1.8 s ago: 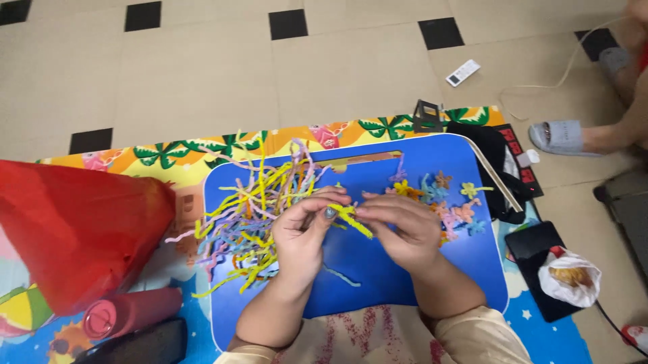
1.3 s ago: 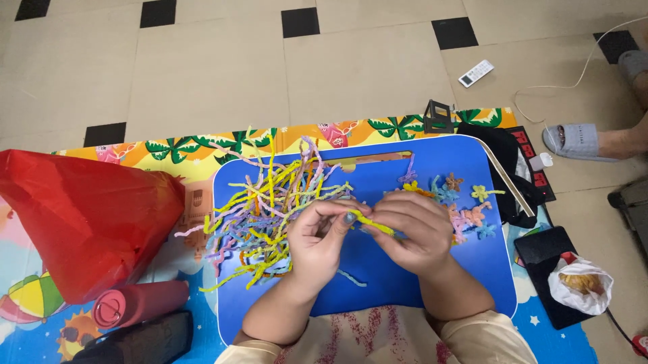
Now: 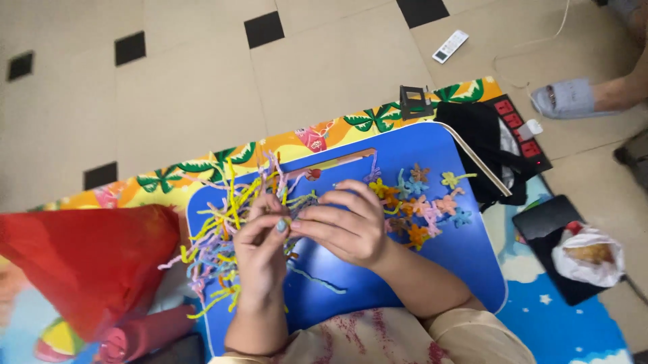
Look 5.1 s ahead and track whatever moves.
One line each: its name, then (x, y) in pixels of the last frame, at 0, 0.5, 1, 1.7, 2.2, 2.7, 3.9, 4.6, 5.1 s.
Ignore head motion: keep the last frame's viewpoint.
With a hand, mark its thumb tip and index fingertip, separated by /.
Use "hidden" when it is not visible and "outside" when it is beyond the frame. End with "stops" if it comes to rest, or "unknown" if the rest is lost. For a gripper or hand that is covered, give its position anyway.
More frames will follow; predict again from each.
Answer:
yellow pipe cleaner: hidden (315, 236) (323, 253) (336, 246) (327, 196) (344, 197) (309, 233) (311, 216) (335, 249)
left hand: (284, 222)/(289, 227) (278, 227)/(284, 225) (299, 222)/(300, 213) (311, 223)/(308, 215) (318, 237)/(310, 215) (316, 237)/(316, 227) (306, 222)/(302, 207) (310, 220)/(308, 213) (320, 223)/(317, 213)
right hand: (307, 229)/(291, 225) (308, 220)/(298, 218) (322, 213)/(311, 212) (314, 215)/(314, 206) (324, 223)/(323, 219) (335, 225)/(327, 225) (323, 220)/(320, 214) (323, 216)/(313, 214) (324, 215)/(323, 213)

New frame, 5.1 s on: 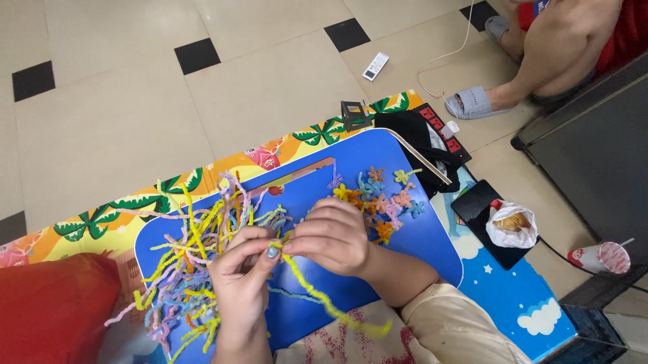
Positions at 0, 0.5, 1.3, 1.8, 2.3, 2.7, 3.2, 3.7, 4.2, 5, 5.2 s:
yellow pipe cleaner: (301, 277) (318, 251) (300, 244) (267, 240) (289, 265) (290, 260) (301, 277) (300, 216) (308, 233) (281, 269) (284, 274)
left hand: (279, 253)/(275, 244) (280, 257)/(273, 244) (267, 254)/(265, 249) (260, 252)/(239, 232) (268, 255)/(220, 220) (271, 256)/(214, 226) (266, 261)/(197, 244) (269, 257)/(220, 241) (281, 251)/(283, 240) (262, 259)/(267, 258) (265, 256)/(269, 251)
right hand: (286, 244)/(285, 242) (288, 249)/(287, 236) (289, 252)/(289, 246) (281, 247)/(270, 249) (285, 247)/(277, 247) (290, 244)/(281, 240) (282, 250)/(285, 241) (293, 249)/(293, 246) (307, 262)/(301, 247) (288, 262)/(286, 269) (281, 272)/(281, 282)

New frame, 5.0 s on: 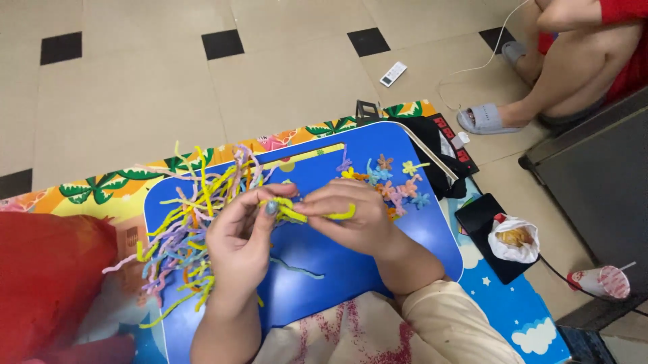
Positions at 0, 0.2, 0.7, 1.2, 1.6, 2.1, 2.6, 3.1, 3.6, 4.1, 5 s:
yellow pipe cleaner: (294, 213) (296, 220) (286, 225) (290, 225) (296, 224) (298, 226) (309, 223) (307, 216) (314, 220) (298, 216) (283, 218)
left hand: (277, 201)/(282, 202) (280, 199)/(284, 197) (278, 204)/(257, 175) (282, 209)/(240, 170) (287, 212)/(252, 175) (293, 212)/(256, 179) (296, 218)/(251, 186) (305, 219)/(283, 192) (303, 217)/(305, 215) (286, 211)/(291, 212) (271, 221)/(265, 215)
right hand: (301, 209)/(300, 212) (293, 218)/(293, 224) (307, 208)/(288, 218) (307, 212)/(292, 224) (312, 202)/(301, 214) (308, 208)/(298, 215) (308, 214)/(309, 214) (311, 210)/(312, 204) (321, 212)/(312, 223) (294, 209)/(299, 208) outside

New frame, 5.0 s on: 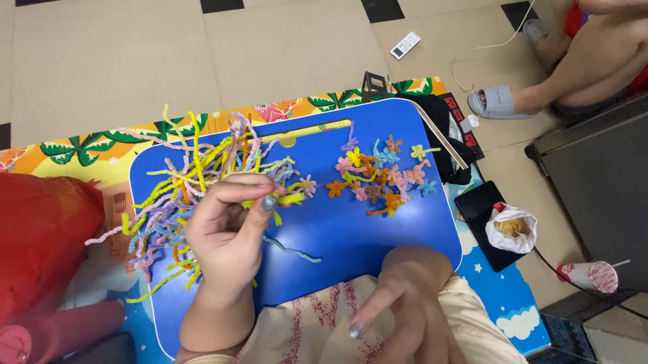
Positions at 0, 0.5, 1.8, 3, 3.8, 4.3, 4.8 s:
yellow pipe cleaner: (285, 199) (284, 198) (305, 204) (325, 179) (317, 193) (317, 187) (314, 206)
left hand: (271, 202)/(265, 195) (275, 202)/(267, 194) (304, 196)/(296, 165) (275, 204)/(294, 169) (311, 197)/(313, 182) (306, 189)/(310, 175) (312, 198)/(317, 192)
right hand: outside outside (327, 174)/(315, 185) (335, 172)/(332, 170) (330, 177)/(325, 177) (325, 182)/(330, 164) (317, 190)/(317, 186)

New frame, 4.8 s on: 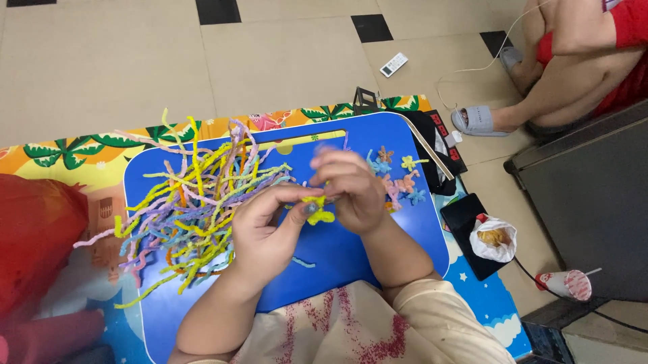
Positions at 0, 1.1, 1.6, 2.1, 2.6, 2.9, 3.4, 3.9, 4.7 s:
yellow pipe cleaner: (317, 208) (305, 201) (307, 205) (305, 188) (309, 179) (306, 182) (308, 181) (315, 185) (303, 178)
left hand: (315, 201)/(320, 195) (311, 208)/(306, 188) (308, 201)/(311, 197) (300, 196)/(298, 187) (310, 192)/(313, 175) (306, 187)/(313, 179) (297, 191)/(305, 176) (306, 197)/(315, 193) (307, 193)/(312, 185)
right hand: (319, 193)/(319, 190) (321, 193)/(317, 193) (324, 193)/(316, 198) (307, 176)/(304, 178) (316, 184)/(315, 170) (312, 185)/(312, 177) (321, 180)/(318, 173) (323, 184)/(323, 184) (313, 197)/(311, 195)

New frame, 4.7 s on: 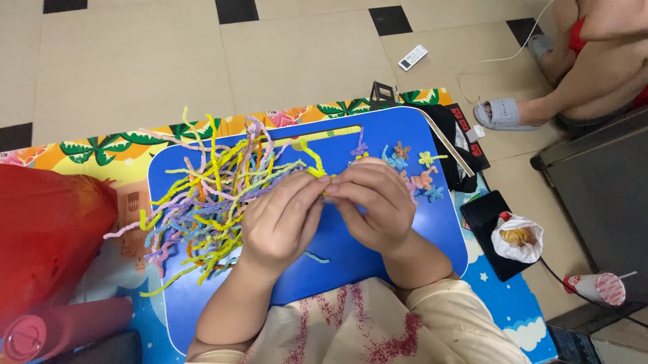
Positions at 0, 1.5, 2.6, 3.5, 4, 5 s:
yellow pipe cleaner: (319, 172) (339, 194) hidden hidden hidden hidden
purple pipe cleaner flower: (359, 148) (359, 148) (359, 148) (363, 141) (327, 207) (339, 207)
left hand: (322, 186)/(327, 179) (341, 209)/(343, 208) (298, 327)/(314, 317) (330, 238)/(314, 209) (322, 228)/(315, 187) (327, 224)/(333, 200)
right hand: (328, 191)/(326, 189) (349, 193)/(347, 200) (380, 158)/(367, 126) (371, 147)/(364, 137) (328, 217)/(328, 216) (344, 213)/(357, 195)

